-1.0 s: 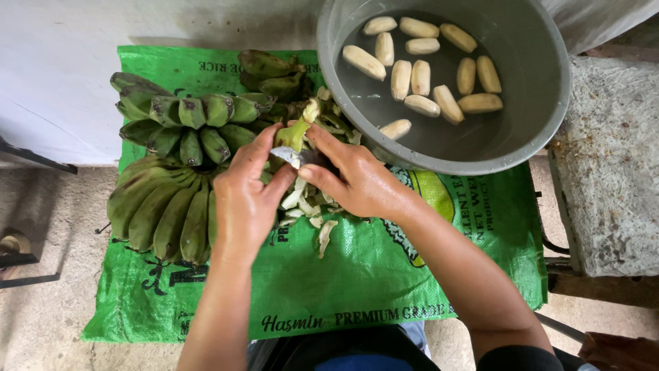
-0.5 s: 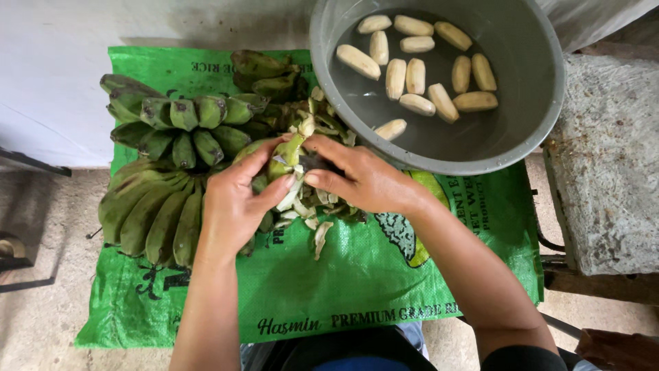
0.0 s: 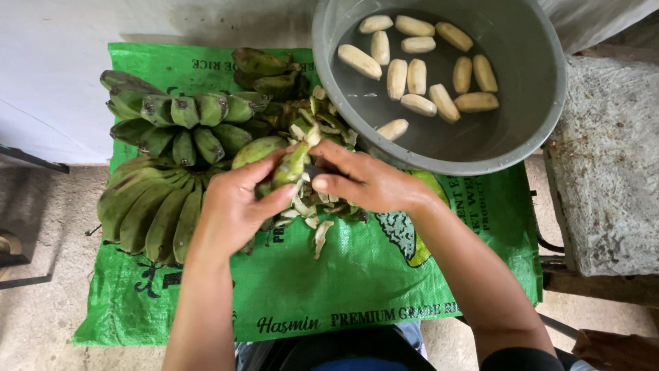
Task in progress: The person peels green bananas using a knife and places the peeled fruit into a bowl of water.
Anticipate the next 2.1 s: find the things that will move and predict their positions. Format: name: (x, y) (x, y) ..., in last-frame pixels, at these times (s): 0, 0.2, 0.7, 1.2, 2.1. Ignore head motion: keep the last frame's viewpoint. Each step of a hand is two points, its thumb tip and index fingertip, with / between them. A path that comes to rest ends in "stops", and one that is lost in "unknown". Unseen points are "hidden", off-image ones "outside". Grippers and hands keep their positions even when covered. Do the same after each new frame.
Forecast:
green banana: (288, 171) (293, 165) (286, 187) (286, 189) (273, 158)
knife with yellow handle: (327, 172) (325, 174) (323, 178) (344, 192) (347, 184)
left hand: (292, 193)/(289, 153) (301, 179)/(284, 137) (275, 184)/(288, 162) (279, 182)/(301, 180) (278, 150)/(270, 132)
right hand: (313, 186)/(297, 153) (310, 170)/(293, 144) (314, 186)/(300, 161) (317, 174)/(304, 173) (319, 160)/(314, 153)

